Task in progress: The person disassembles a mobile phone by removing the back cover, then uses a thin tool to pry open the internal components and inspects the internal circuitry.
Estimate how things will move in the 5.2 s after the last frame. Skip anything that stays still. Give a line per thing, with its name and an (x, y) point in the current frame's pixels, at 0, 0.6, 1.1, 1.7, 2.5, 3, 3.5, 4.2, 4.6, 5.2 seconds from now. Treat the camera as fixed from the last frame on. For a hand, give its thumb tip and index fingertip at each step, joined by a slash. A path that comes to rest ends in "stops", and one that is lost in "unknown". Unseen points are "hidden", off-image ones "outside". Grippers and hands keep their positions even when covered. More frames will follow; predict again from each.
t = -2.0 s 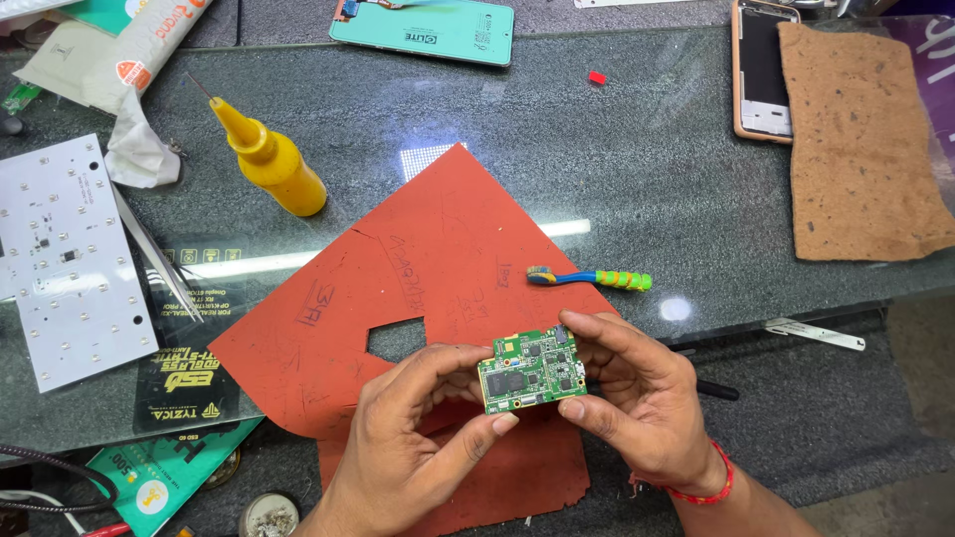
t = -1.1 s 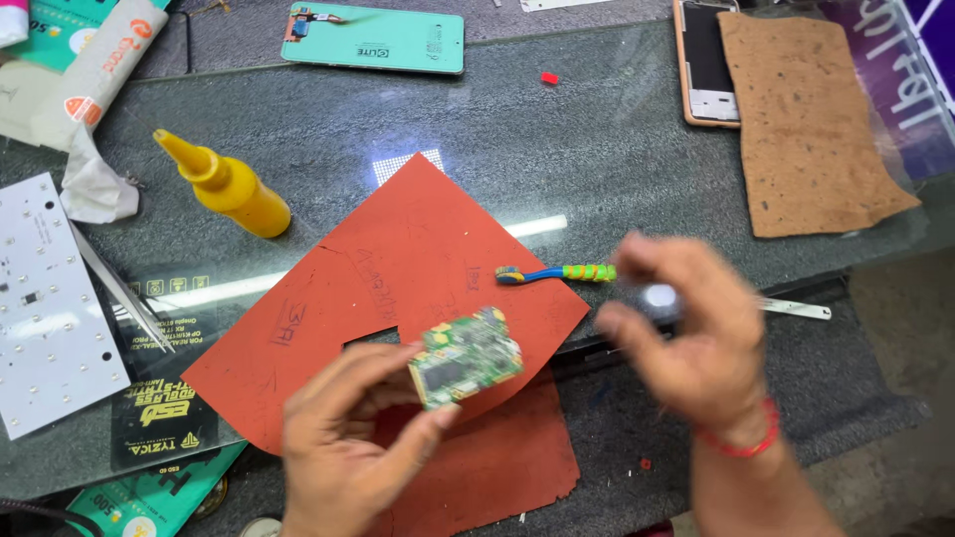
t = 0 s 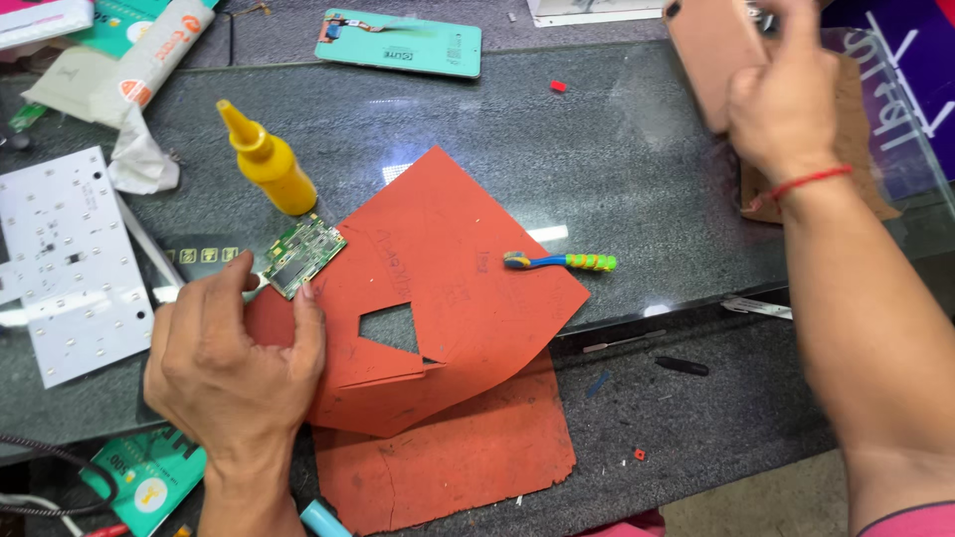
black smartphone: hidden hidden hidden (422, 337) (430, 358) (444, 371) (454, 351) (473, 424) (465, 426) (464, 405)
peach phone case: (719, 57) (418, 308) (437, 325) (432, 300) (428, 316) (442, 327) (456, 327) (422, 361) (420, 363) (513, 324)
left hand: (303, 300)/(246, 268) (393, 334)/(401, 320) (438, 371)/(363, 293) (399, 370)/(372, 332) (406, 385)/(363, 346) (421, 396)/(382, 347) (407, 366)/(369, 299) (476, 419)/(355, 277) (478, 417)/(428, 298) (489, 438)/(491, 349)
right hand: (763, 60)/(767, 5) (503, 347)/(491, 278) (495, 407)/(497, 359) (527, 356)/(502, 318) (536, 364)/(514, 325) (546, 358)/(524, 330) (559, 388)/(533, 348) (520, 413)/(507, 388) (494, 417)/(497, 376) (579, 362)/(583, 336)

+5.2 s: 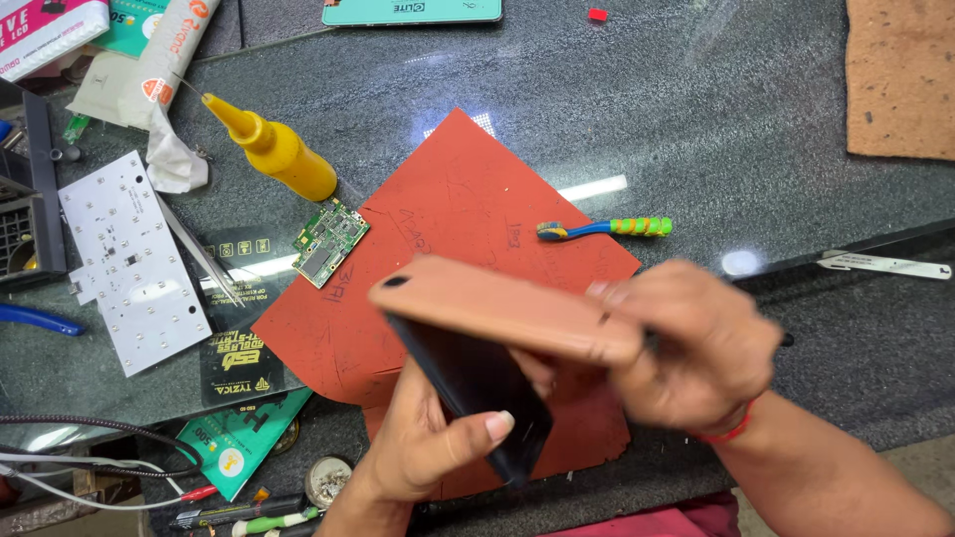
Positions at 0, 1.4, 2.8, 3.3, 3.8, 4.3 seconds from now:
black smartphone: (470, 391) (520, 328) (550, 336) (551, 335) (543, 330) (514, 320)
peach phone case: (504, 310) (690, 88) stops
left hand: (499, 424)/(513, 321) (418, 352)/(426, 298) (488, 348)/(547, 317) (494, 353)/(548, 313) (494, 353)/(534, 298) (497, 355)/(495, 284)
right hand: (600, 341)/(604, 311) (572, 296)/(524, 288) (530, 398)/(527, 405) (534, 405)/(524, 406) (534, 410)/(527, 410) (547, 402)/(533, 387)

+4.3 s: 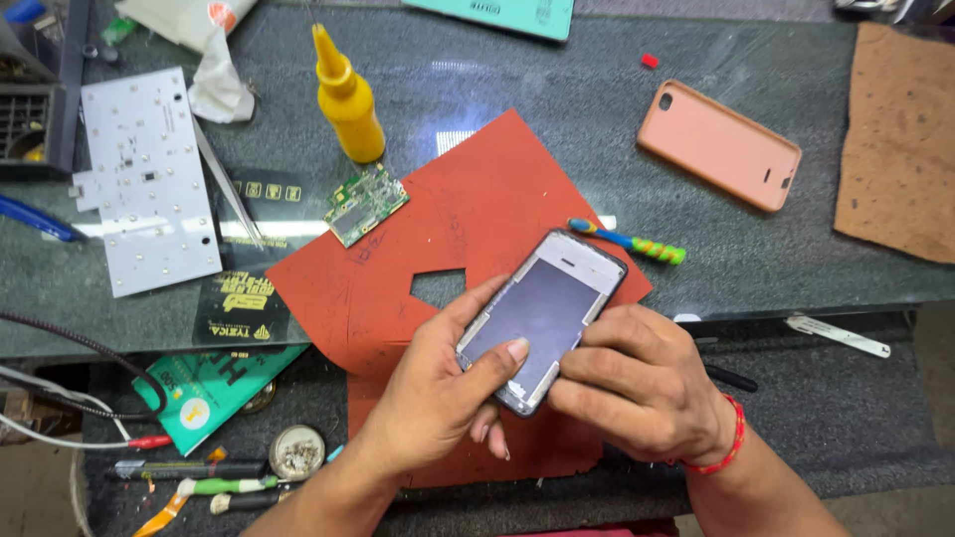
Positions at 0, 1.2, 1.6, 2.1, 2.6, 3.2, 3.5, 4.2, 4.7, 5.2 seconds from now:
black smartphone: (540, 319) (446, 341) (454, 332) (460, 341) (456, 337) (449, 369) (447, 371) (454, 368) (458, 375) (454, 376)
left hand: (519, 349)/(517, 287) (495, 371)/(442, 308) (489, 357)/(452, 301) (514, 374)/(457, 322) (478, 364)/(446, 309) (510, 389)/(437, 336) (516, 385)/(441, 341) (520, 384)/(446, 339) (531, 385)/(453, 345) (544, 395)/(459, 341)
right hand: (562, 399)/(555, 382) (557, 370)/(551, 358) (567, 364)/(552, 359) (566, 381)/(564, 368) (560, 400)/(565, 374) (561, 366)/(570, 359) (558, 358)/(567, 346) (558, 371)/(558, 358) (550, 370)/(554, 360) (544, 380)/(575, 361)

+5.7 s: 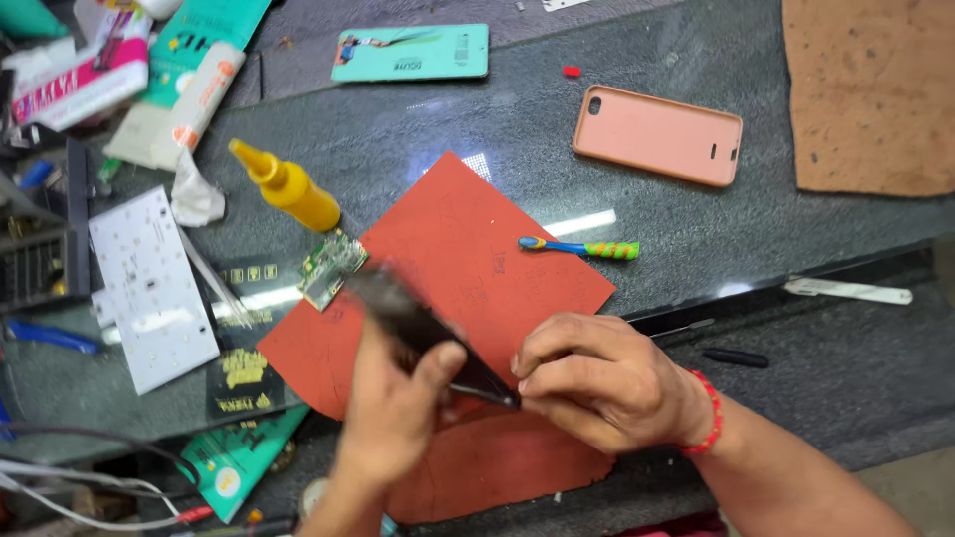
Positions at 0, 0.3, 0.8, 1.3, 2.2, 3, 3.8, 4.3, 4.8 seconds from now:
black smartphone: (430, 337) (492, 354) (517, 387) (505, 395) (493, 396) (468, 339) (437, 281) (452, 279) (463, 277)
left hand: (459, 343)/(427, 306) (501, 327)/(515, 291) (520, 347)/(571, 331) (508, 361)/(565, 336) (497, 366)/(545, 325) (488, 318)/(503, 263) (476, 309)/(393, 226) (492, 309)/(399, 222) (501, 309)/(412, 217)
right hand: (529, 401)/(533, 388) (525, 421)/(516, 414) (522, 450)/(507, 445) (504, 440)/(496, 432) (502, 462)/(484, 452) (517, 395)/(485, 382) (533, 325)/(530, 299) (539, 315)/(543, 310) (547, 317)/(545, 315)

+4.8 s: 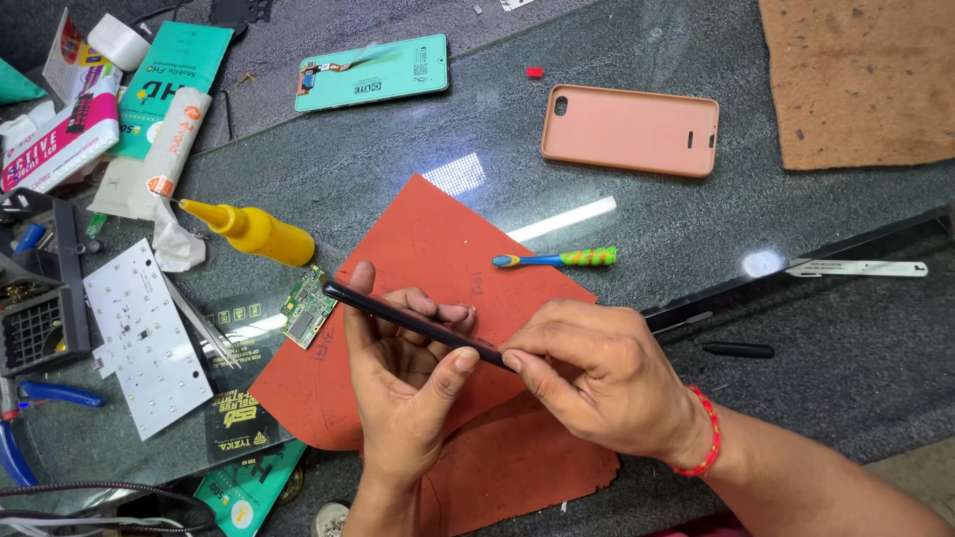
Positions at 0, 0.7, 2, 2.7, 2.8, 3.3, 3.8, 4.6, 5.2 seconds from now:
black smartphone: (425, 325) (423, 338) (373, 352) (399, 347) (393, 354) (331, 347) (357, 343) (334, 376) (345, 369)
white utility knife: (858, 268) (858, 268) (858, 268) (851, 279) (836, 286) (715, 341) (605, 333) (594, 355) (592, 307)
left hand: (468, 353)/(374, 266) (497, 371)/(380, 280) (358, 371)/(378, 294) (394, 355)/(396, 294) (392, 356)/(389, 292) (311, 355)/(338, 315) (353, 359)/(350, 280) (328, 395)/(321, 307) (334, 384)/(344, 294)
right hand: (512, 359)/(510, 357) (528, 376)/(515, 355) (495, 514)/(540, 484) (829, 296)/(834, 268) (803, 297)/(815, 279) (706, 367)/(648, 337) (549, 350)/(532, 325) (502, 381)/(507, 345) (526, 324)/(546, 304)

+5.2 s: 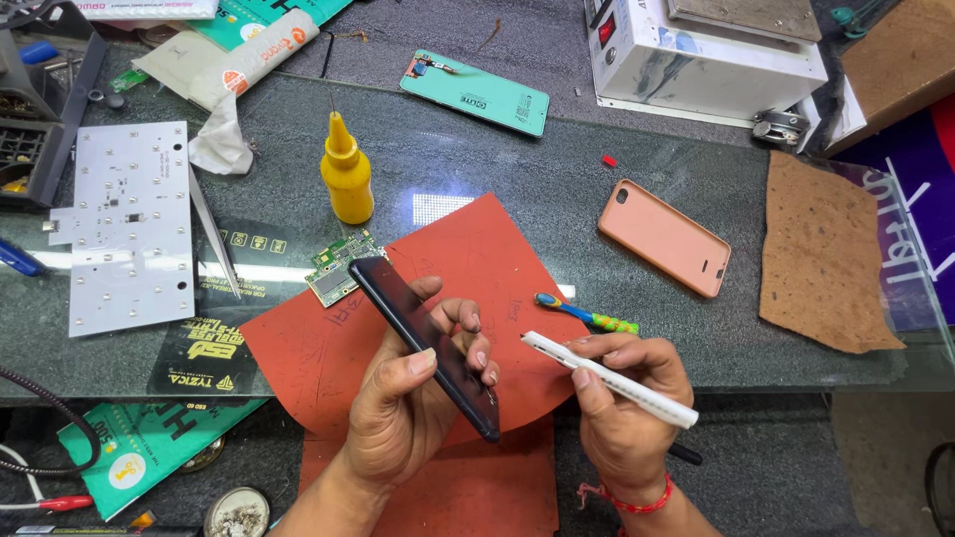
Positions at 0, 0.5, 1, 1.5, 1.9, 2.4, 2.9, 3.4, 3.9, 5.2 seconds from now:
black smartphone: (425, 348) (433, 342) (441, 339) (443, 340) (442, 341) (437, 336) (432, 336) (434, 339) (434, 334) (450, 372)
white utility knife: (610, 379) (585, 398) (644, 435) (627, 433) (625, 435) (619, 442) (611, 463) (627, 434) (625, 440) (678, 308)
left hand: (423, 357)/(441, 279) (437, 355)/(438, 278) (463, 359)/(424, 293) (473, 362)/(433, 312) (475, 361)/(434, 311) (474, 356)/(429, 316) (476, 353)/(428, 305) (486, 358)/(429, 301) (491, 354)/(428, 304) (512, 398)/(425, 333)
right hand: (579, 371)/(607, 359) (552, 372)/(559, 362) (572, 418)/(585, 400) (570, 419)/(578, 398) (565, 417)/(570, 401) (547, 413)/(560, 397) (543, 411)/(558, 397) (560, 410)/(568, 396) (552, 408)/(558, 394) (542, 410)/(541, 384)

